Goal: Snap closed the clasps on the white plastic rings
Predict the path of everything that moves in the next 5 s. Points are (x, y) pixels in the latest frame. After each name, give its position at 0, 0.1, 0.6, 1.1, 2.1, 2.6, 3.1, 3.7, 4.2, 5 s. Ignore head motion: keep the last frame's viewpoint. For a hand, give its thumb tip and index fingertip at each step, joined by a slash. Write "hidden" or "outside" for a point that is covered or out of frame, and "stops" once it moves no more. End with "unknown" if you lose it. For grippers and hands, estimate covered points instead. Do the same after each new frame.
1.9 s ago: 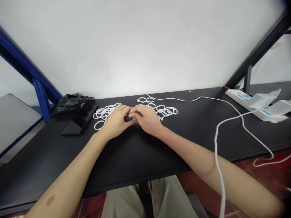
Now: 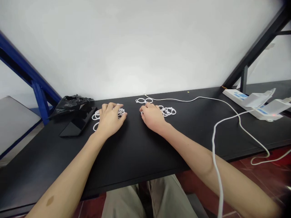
white plastic ring: (142, 113) (139, 113) (135, 114) (132, 109) (134, 114) (136, 113) (134, 113) hidden hidden hidden
white plastic ring: hidden hidden hidden hidden hidden hidden hidden (135, 112) (128, 115) (129, 115)
left hand: (126, 112)/(124, 106) (129, 114)/(128, 108) (132, 119)/(134, 115) (135, 115)/(136, 108) (135, 118)/(136, 107) (134, 119)/(136, 107) (135, 117)/(136, 107) (118, 112)/(115, 103) (127, 117)/(130, 107) (133, 117)/(132, 114)
right hand: (143, 113)/(141, 111) (141, 115)/(137, 111) (139, 117)/(133, 113) (133, 109)/(132, 107) (131, 110)/(131, 111) (130, 111)/(130, 114) (131, 109)/(130, 109) (141, 118)/(133, 119) (132, 115)/(128, 114) (128, 115)/(129, 113)

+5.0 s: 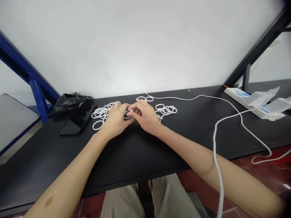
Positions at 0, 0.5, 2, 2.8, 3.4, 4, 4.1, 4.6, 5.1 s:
white plastic ring: (141, 99) (141, 99) (141, 99) (142, 105) (135, 105) (132, 110) (132, 110) (133, 112) (135, 113)
left hand: (134, 116)/(133, 113) (135, 116)/(133, 112) (120, 111)/(116, 103) (129, 111)/(129, 108) (135, 115)/(135, 106) (133, 114)/(134, 107) (132, 113)/(133, 106) (135, 116)/(135, 106) (138, 118)/(136, 108)
right hand: (128, 113)/(129, 112) (128, 112)/(130, 113) (144, 108)/(147, 106) (147, 106)/(148, 107) (138, 109)/(138, 111) (132, 114)/(135, 117) (132, 115)/(135, 119) (135, 109)/(133, 109) (136, 108)/(134, 111)

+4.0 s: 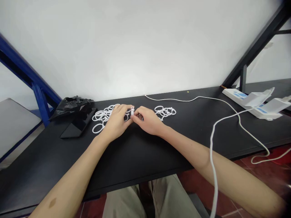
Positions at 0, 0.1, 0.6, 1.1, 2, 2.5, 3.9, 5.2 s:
white plastic ring: hidden hidden hidden hidden (140, 117) (135, 112) (129, 108) hidden
left hand: (133, 117)/(134, 109) (132, 115)/(133, 108) (135, 118)/(135, 108) (137, 120)/(136, 111) (118, 110)/(110, 102) (133, 117)/(136, 114) (132, 112)/(131, 115) (140, 121)/(141, 121)
right hand: (132, 117)/(135, 119) (132, 117)/(135, 121) (135, 112)/(133, 111) (135, 110)/(134, 113) (135, 117)/(143, 117) (138, 114)/(136, 113) (142, 104)/(141, 101) (138, 106)/(137, 108)

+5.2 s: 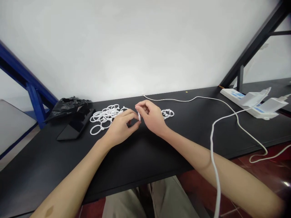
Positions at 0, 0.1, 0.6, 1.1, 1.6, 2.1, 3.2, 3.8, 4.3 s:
white plastic ring: (139, 116) (139, 115) (137, 112) (110, 103) hidden hidden hidden hidden hidden
white plastic ring: hidden hidden hidden hidden (145, 118) (138, 113) (135, 113) (111, 109) hidden
left hand: (139, 122)/(140, 122) (138, 121)/(138, 122) (136, 117)/(139, 119) (114, 108)/(114, 108) (127, 112)/(128, 111) (134, 116)/(135, 120) (136, 117)/(134, 120) (113, 110)/(109, 112) (130, 115)/(132, 113)
right hand: (137, 106)/(136, 108) (138, 106)/(136, 108) (138, 103)/(139, 108) (152, 99)/(153, 104) (146, 119)/(145, 118) (138, 113)/(134, 111) (137, 110)/(136, 112) (142, 114)/(143, 111) (142, 114)/(141, 115)

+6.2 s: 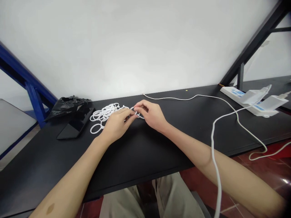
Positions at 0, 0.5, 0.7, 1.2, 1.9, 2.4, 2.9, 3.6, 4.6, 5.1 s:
white plastic ring: hidden (143, 115) (140, 115) (136, 110) (137, 114) (133, 108) (113, 102) hidden hidden hidden
white plastic ring: hidden hidden hidden hidden hidden (136, 110) (135, 107) (131, 106) (135, 112) hidden
left hand: (136, 116)/(135, 118) (112, 110)/(108, 115) (116, 108)/(112, 109) (136, 115)/(135, 118) (137, 117)/(135, 120) (132, 112)/(133, 115) (117, 105)/(117, 107) (129, 110)/(129, 113) (137, 117)/(135, 122) (113, 109)/(110, 113)
right hand: (135, 108)/(134, 109) (138, 117)/(140, 112) (138, 116)/(137, 114) (136, 107)/(135, 108) (135, 106)/(135, 108) (137, 111)/(138, 114) (136, 109)/(140, 113) (133, 114)/(133, 113) (136, 107)/(137, 110) (135, 123)/(139, 121)

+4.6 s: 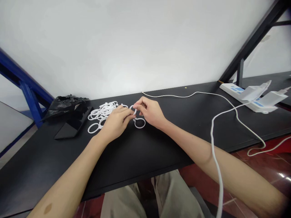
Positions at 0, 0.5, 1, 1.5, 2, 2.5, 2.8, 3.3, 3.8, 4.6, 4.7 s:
white plastic ring: (140, 123) (140, 122) (135, 111) (134, 110) (133, 111) (114, 105) hidden hidden hidden hidden hidden
pile of white plastic rings: (104, 114) (104, 114) (104, 114) (104, 114) (104, 114) (104, 114) (104, 114) (104, 114) (116, 112) (114, 111) (115, 110)
left hand: (135, 115)/(134, 120) (111, 107)/(109, 112) (135, 113)/(133, 115) (136, 116)/(134, 121) (136, 115)/(133, 121) (118, 105)/(116, 106) (116, 109)/(111, 109) (116, 107)/(111, 115) (113, 108)/(109, 111) (119, 109)/(112, 108) (120, 110)/(112, 109)
right hand: (134, 105)/(135, 108) (134, 121)/(138, 120) (134, 105)/(135, 107) (133, 104)/(133, 107) (132, 103)/(137, 108) (130, 111)/(131, 110) (130, 114)/(131, 114) (130, 118)/(131, 120) stops

